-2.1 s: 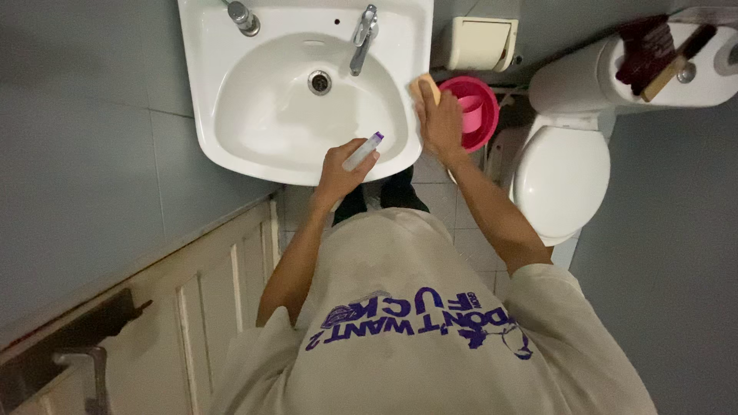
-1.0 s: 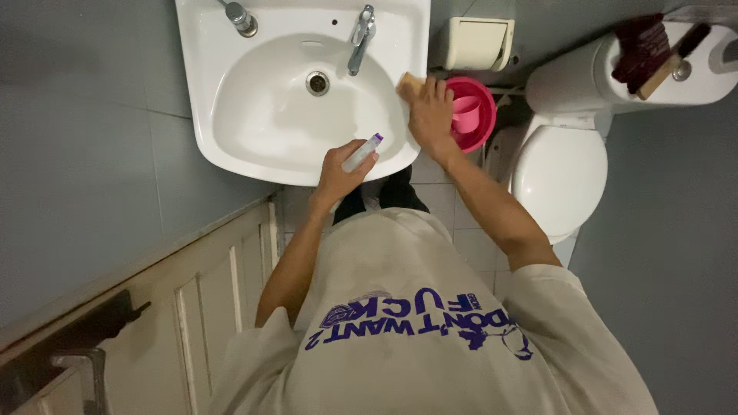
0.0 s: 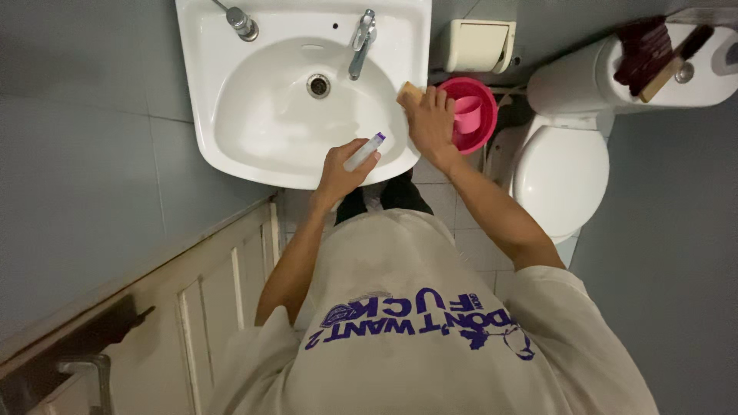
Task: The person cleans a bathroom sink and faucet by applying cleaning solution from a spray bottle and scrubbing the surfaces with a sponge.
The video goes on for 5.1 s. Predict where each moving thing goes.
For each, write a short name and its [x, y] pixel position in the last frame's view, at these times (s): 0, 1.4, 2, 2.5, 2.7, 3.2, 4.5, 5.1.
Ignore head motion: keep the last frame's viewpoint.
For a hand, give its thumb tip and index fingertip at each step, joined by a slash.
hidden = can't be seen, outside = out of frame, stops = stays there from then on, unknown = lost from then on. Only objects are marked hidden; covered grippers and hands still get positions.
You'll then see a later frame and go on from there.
wooden scrub brush: [411, 97] [427, 71] [425, 66] [419, 86] [424, 67] [419, 82] [416, 59] [415, 64]
right hand: [414, 112]/[406, 97] [422, 87]/[424, 64] [418, 81]/[424, 59] [413, 101]/[420, 79] [417, 82]/[423, 58] [413, 98]/[415, 75] [420, 83]/[409, 58] [419, 82]/[411, 60]

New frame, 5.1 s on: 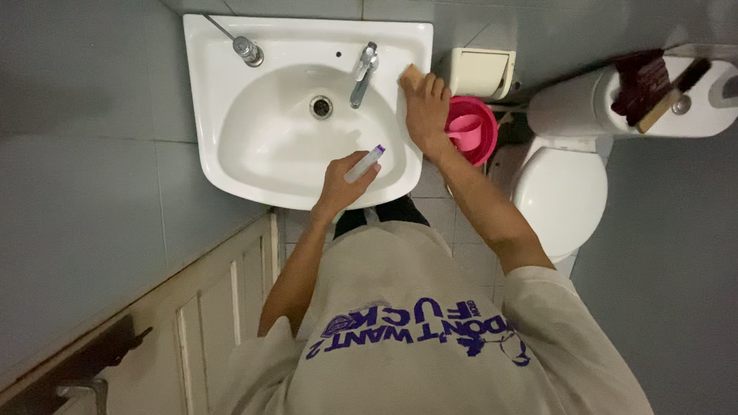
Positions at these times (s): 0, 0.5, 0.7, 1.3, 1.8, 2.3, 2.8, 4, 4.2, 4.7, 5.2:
clear spray bottle with purple nozzle: [363, 165] [366, 166] [364, 167] [367, 171] [366, 171] [350, 153] [346, 129] [349, 112] [349, 112] [345, 123] [337, 129]
wooden scrub brush: [413, 80] [415, 87] [417, 91] [420, 98] [421, 118] [427, 114] [436, 115] [430, 81] [430, 65] [403, 52] [378, 83]
left hand: [378, 167]/[376, 158] [380, 167]/[377, 158] [379, 169]/[375, 161] [381, 173]/[378, 165] [380, 172]/[377, 165] [364, 150]/[358, 144] [360, 124]/[356, 120] [363, 106]/[354, 99] [361, 109]/[355, 101] [359, 119]/[354, 114] [352, 126]/[348, 121]
right hand: [417, 96]/[409, 76] [420, 109]/[409, 83] [424, 116]/[412, 88] [423, 120]/[414, 95] [420, 138]/[414, 115] [424, 133]/[421, 107] [425, 134]/[432, 108] [427, 105]/[438, 75] [430, 92]/[437, 60] [402, 78]/[403, 44] [379, 105]/[370, 75]

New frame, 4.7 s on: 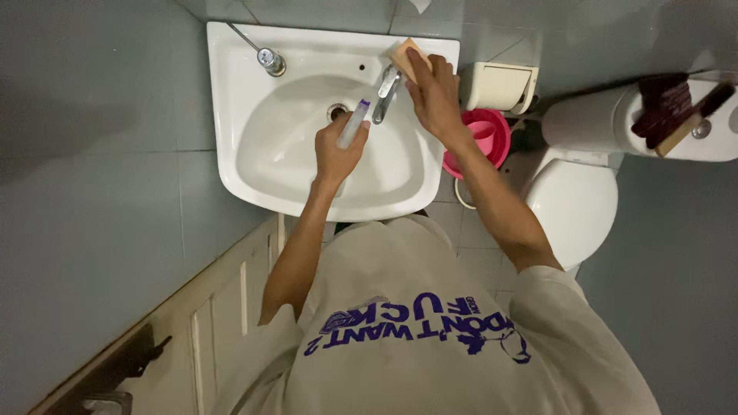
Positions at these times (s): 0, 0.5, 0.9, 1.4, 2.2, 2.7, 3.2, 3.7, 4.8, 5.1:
clear spray bottle with purple nozzle: [352, 127] [344, 132] [343, 134] [345, 136] [343, 137] [343, 138] [343, 140] [343, 140] [343, 137] [342, 134]
wooden scrub brush: [411, 59] [385, 88] [387, 62] [396, 56] [387, 58] [396, 78] [394, 99] [398, 93] [391, 107] [415, 81]
left hand: [365, 124]/[361, 119] [359, 130]/[355, 124] [358, 132]/[352, 122] [358, 133]/[351, 123] [357, 133]/[351, 123] [356, 135]/[351, 125] [357, 137]/[350, 126] [357, 138]/[351, 128] [357, 135]/[352, 126] [357, 131]/[354, 120]
right hand: [410, 84]/[411, 51] [385, 110]/[378, 80] [386, 85]/[383, 52] [396, 79]/[391, 48] [387, 82]/[383, 51] [394, 98]/[394, 68] [395, 117]/[395, 94] [394, 105]/[404, 84] [393, 121]/[402, 94] [415, 86]/[420, 68]

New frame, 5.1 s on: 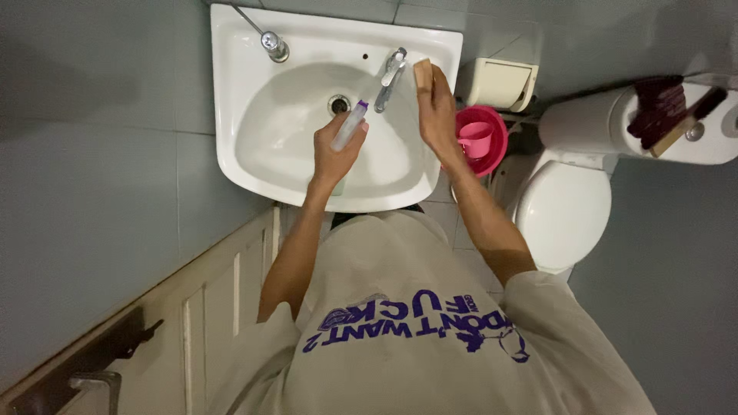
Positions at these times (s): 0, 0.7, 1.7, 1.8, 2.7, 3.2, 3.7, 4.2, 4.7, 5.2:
clear spray bottle with purple nozzle: [348, 128] [348, 126] [349, 124] [349, 125] [353, 125] [351, 124] [352, 122] [352, 123] [350, 123] [371, 137]
wooden scrub brush: [423, 78] [376, 82] [386, 97] [386, 100] [414, 74] [424, 70] [421, 75] [415, 77] [415, 78] [399, 89]
left hand: [365, 126]/[361, 115] [364, 122]/[359, 111] [365, 122]/[360, 117] [365, 122]/[361, 117] [369, 123]/[365, 118] [367, 122]/[364, 119] [367, 122]/[364, 117] [368, 122]/[365, 121] [366, 120]/[364, 115] [392, 142]/[380, 92]
right hand: [424, 84]/[428, 66] [381, 110]/[379, 72] [393, 119]/[389, 86] [392, 122]/[388, 87] [408, 91]/[423, 71] [414, 86]/[427, 75] [411, 93]/[415, 92] [406, 95]/[408, 98] [402, 89]/[415, 85] [400, 96]/[394, 94]

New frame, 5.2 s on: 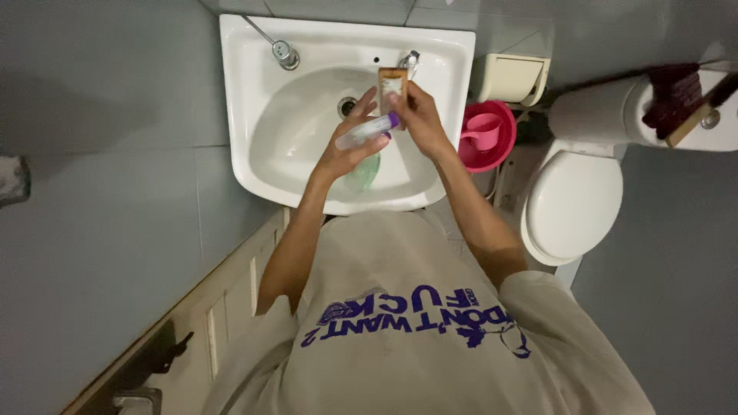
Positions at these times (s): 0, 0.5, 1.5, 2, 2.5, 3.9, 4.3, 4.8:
clear spray bottle with purple nozzle: [364, 138] [368, 136] [425, 132] [445, 140] [441, 139] [431, 143] stops
wooden scrub brush: [392, 88] [373, 97] [345, 81] [370, 96] [386, 100] [384, 103] [388, 81] [385, 103]
left hand: [385, 143]/[372, 92] [383, 131]/[383, 120] [369, 106]/[359, 79] [383, 106]/[376, 75] [385, 107]/[386, 85] [380, 111]/[382, 91] [387, 88]/[389, 67] [384, 114]/[386, 96]
right hand: [392, 95]/[388, 93] [398, 102]/[382, 91] [404, 140]/[422, 118] [425, 147]/[439, 132] [422, 148]/[434, 133] [418, 149]/[431, 134] [420, 150]/[436, 126] [416, 151]/[432, 121]

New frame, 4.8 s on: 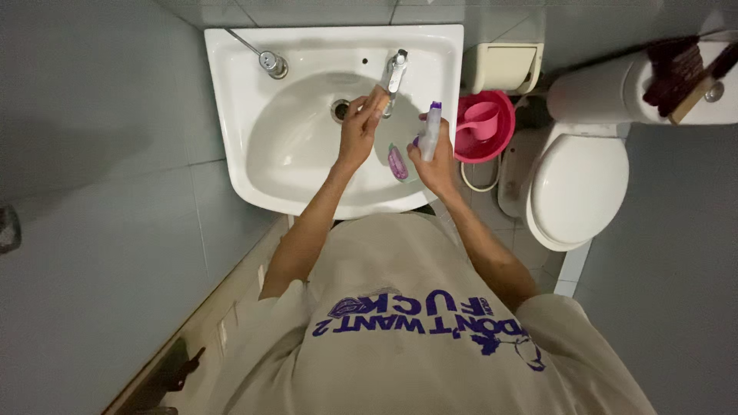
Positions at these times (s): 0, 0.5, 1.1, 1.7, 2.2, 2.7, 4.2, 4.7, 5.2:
clear spray bottle with purple nozzle: [423, 141] [422, 142] [423, 143] [422, 144] [414, 146] [377, 135] [375, 128] stops
wooden scrub brush: [378, 101] [381, 85] [392, 98] [379, 100] [364, 103] [330, 107] [314, 113] stops
left hand: [378, 113]/[378, 95] [380, 90]/[379, 72] [392, 117]/[403, 100] [380, 116]/[388, 99] [365, 115]/[372, 98] [330, 113]/[325, 95] [309, 120]/[309, 102] stops
right hand: [412, 149]/[425, 117] [412, 149]/[423, 121] [412, 151]/[423, 121] [412, 152]/[421, 122] [402, 150]/[417, 126] [365, 135]/[372, 119] [366, 121]/[367, 120] [358, 125]/[359, 125] [362, 127]/[360, 119]

